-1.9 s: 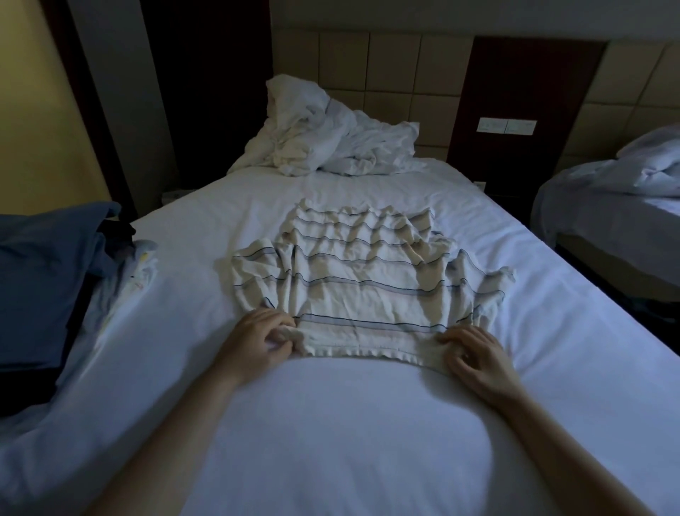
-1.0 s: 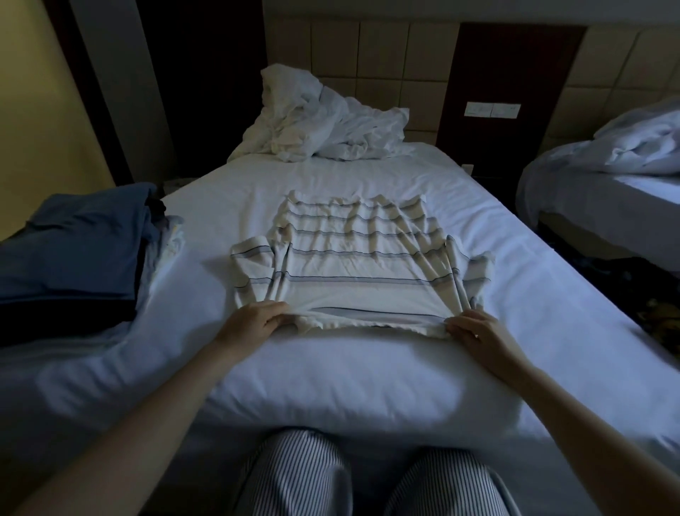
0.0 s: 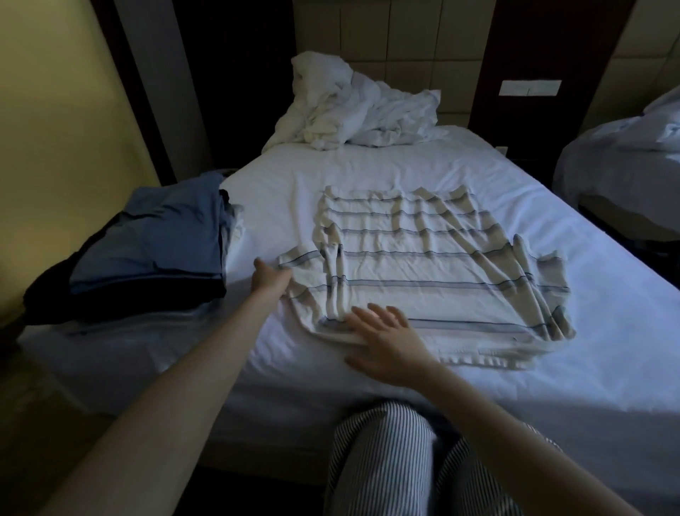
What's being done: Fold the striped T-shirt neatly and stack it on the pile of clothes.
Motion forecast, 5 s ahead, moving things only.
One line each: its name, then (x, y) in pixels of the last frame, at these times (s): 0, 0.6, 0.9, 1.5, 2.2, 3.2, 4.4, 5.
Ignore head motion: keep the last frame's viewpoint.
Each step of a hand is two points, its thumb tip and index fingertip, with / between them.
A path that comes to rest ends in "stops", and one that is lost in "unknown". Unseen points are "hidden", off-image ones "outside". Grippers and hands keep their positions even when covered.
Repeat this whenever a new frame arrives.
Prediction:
left hand: (290, 270)/(262, 265) (250, 278)/(254, 274) (325, 242)/(324, 238) (319, 329)/(332, 320) (367, 260)/(384, 265) (369, 262)/(373, 255) (560, 275)/(544, 279) (472, 249)/(476, 251)
right hand: (346, 356)/(343, 311) (321, 358)/(310, 351) (316, 369)/(308, 344) (365, 304)/(364, 285) (398, 294)/(402, 300) (405, 298)/(412, 309) (560, 326)/(563, 332) (549, 337)/(548, 302)

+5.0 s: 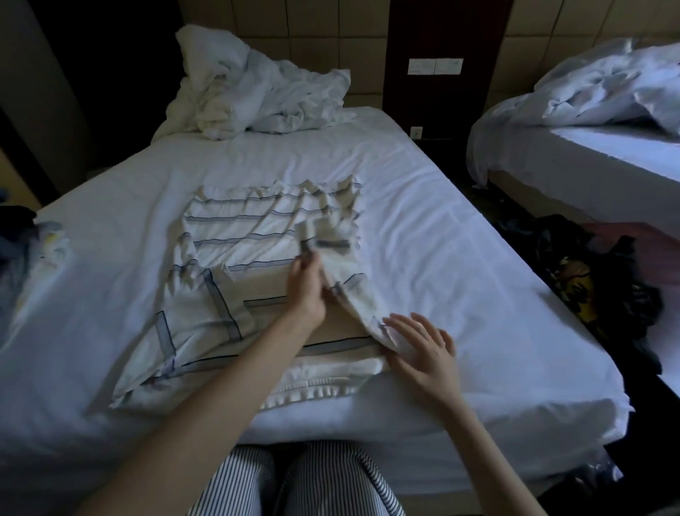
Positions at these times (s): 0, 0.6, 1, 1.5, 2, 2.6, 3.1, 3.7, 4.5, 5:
white striped T-shirt: (271, 287) (265, 295) (269, 296) (267, 296) (267, 292) (251, 306) (247, 299) (222, 372) (196, 439) (259, 311)
left hand: (321, 254)/(322, 256) (266, 297)/(265, 280) (316, 261)/(290, 269) (306, 262)/(289, 273) (280, 280)/(265, 283) (179, 435)/(194, 370) (179, 399)/(200, 365) (120, 437)/(129, 443) (3, 515)/(63, 456) (171, 228)/(144, 242)
right hand: (388, 350)/(389, 309) (380, 339)/(372, 339) (368, 349)/(359, 325) (369, 348)/(359, 338) (369, 347)/(356, 334) (361, 373)/(350, 351) (351, 364)/(348, 349) (369, 403)/(379, 432) (349, 378)/(361, 374) (326, 209)/(331, 219)

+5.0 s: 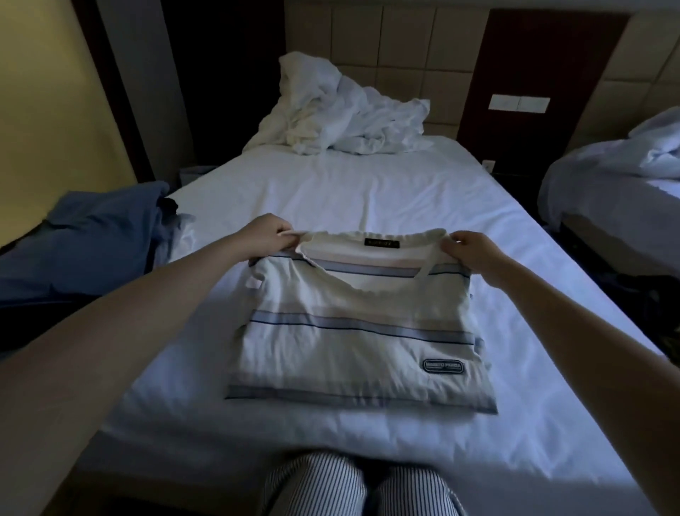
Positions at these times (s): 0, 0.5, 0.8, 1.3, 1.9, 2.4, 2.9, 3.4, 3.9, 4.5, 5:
white striped T-shirt: (363, 325) (356, 326) (356, 313) (356, 309) (357, 311) (359, 331) (360, 326) (362, 329) (365, 330) (366, 338) (368, 338)
left hand: (298, 237)/(278, 246) (310, 251)/(303, 259) (277, 252)/(279, 245) (254, 327)/(255, 327) (257, 332)/(254, 348) (242, 348)/(223, 374) (244, 344)/(217, 371) (245, 343)/(217, 370) (246, 345)/(218, 373) (238, 347)/(217, 368) (241, 335)/(232, 348)
right hand: (440, 239)/(441, 248) (412, 250)/(413, 253) (447, 269)/(445, 266) (468, 355)/(460, 349) (470, 355)/(467, 345) (498, 385)/(491, 378) (500, 371)/(506, 377) (505, 371)/(495, 371) (500, 382)/(495, 382) (525, 390)/(520, 390) (508, 394)/(525, 403)

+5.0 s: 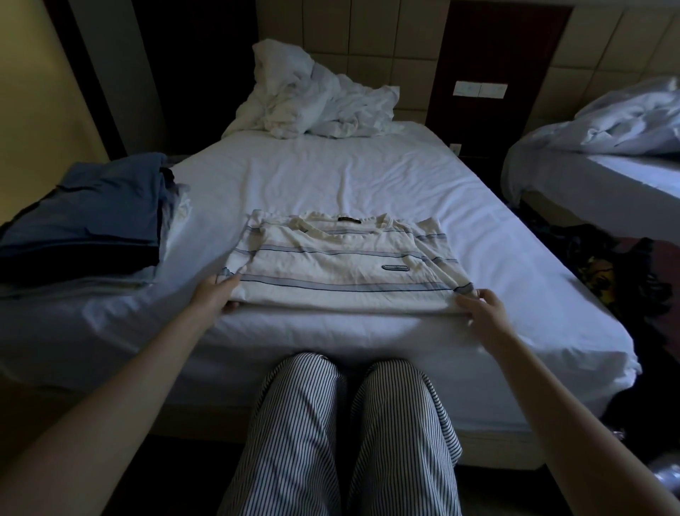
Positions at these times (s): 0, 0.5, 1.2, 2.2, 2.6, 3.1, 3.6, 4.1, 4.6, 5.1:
white striped T-shirt: (346, 266) (381, 265) (417, 264) (418, 277) (417, 278) (406, 277) (412, 267) (412, 267) (406, 269) (367, 268)
left hand: (243, 272)/(236, 282) (331, 230)/(328, 228) (443, 273)/(435, 279) (386, 219)/(379, 214) (360, 214)/(355, 216) (412, 243)/(414, 234) (408, 278)/(409, 259) (376, 241)/(358, 241) (377, 246)/(374, 247) (340, 227)/(319, 223)
right hand: (454, 302)/(465, 305) (464, 295)/(475, 295) (467, 294)/(472, 312) (458, 247)/(463, 254) (449, 228)/(450, 216) (410, 244)/(408, 236) (411, 279)/(412, 262) (438, 245)/(457, 245) (415, 246)/(421, 250) (375, 226)/(386, 221)

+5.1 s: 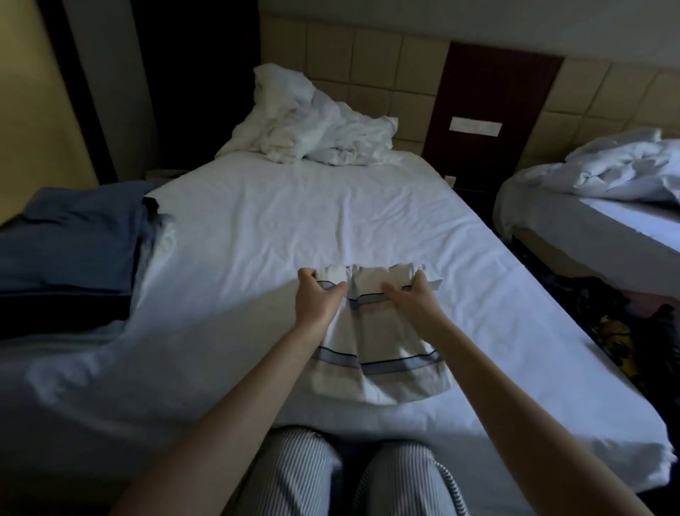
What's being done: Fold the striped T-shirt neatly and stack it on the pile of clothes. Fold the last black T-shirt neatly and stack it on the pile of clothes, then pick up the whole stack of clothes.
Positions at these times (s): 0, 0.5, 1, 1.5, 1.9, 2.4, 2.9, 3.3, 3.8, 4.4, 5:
white striped T-shirt: (374, 332) (236, 284) (41, 230) (48, 245) (69, 247) stops
left hand: (344, 280)/(321, 275) (206, 238)/(214, 238) outside outside (70, 233)/(81, 223) (103, 188)/(111, 194) (63, 198)/(80, 199) (27, 235)/(35, 226) (252, 246)/(256, 238) (492, 315)/(489, 318) (548, 348)/(541, 338)
right hand: (384, 283)/(396, 277) (243, 234)/(261, 228) (74, 204)/(136, 194) (83, 269)/(121, 239) (31, 253)/(77, 221) (23, 258)/(75, 221) (20, 259)/(67, 224) (59, 246)/(78, 226) (271, 252)/(265, 244) (525, 328)/(519, 320) (636, 376)/(646, 378)

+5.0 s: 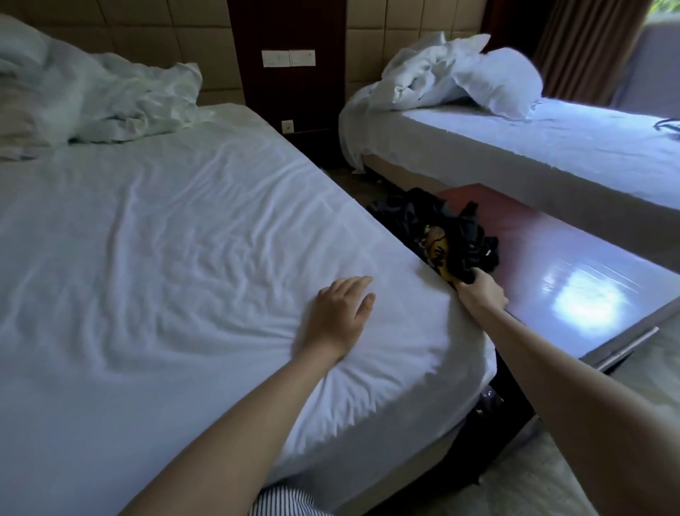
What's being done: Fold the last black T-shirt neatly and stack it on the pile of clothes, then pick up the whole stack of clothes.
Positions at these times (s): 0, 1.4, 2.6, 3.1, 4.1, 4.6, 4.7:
black T-shirt with colorful print: (438, 236) (157, 344) (6, 322) (75, 304) (47, 228) outside outside
left hand: (371, 294)/(367, 281) outside outside outside outside outside outside
right hand: (457, 279)/(466, 274) (188, 330)/(203, 321) (93, 155)/(150, 177) (288, 177)/(275, 176) (260, 132)/(239, 129) (165, 0)/(183, 11) outside

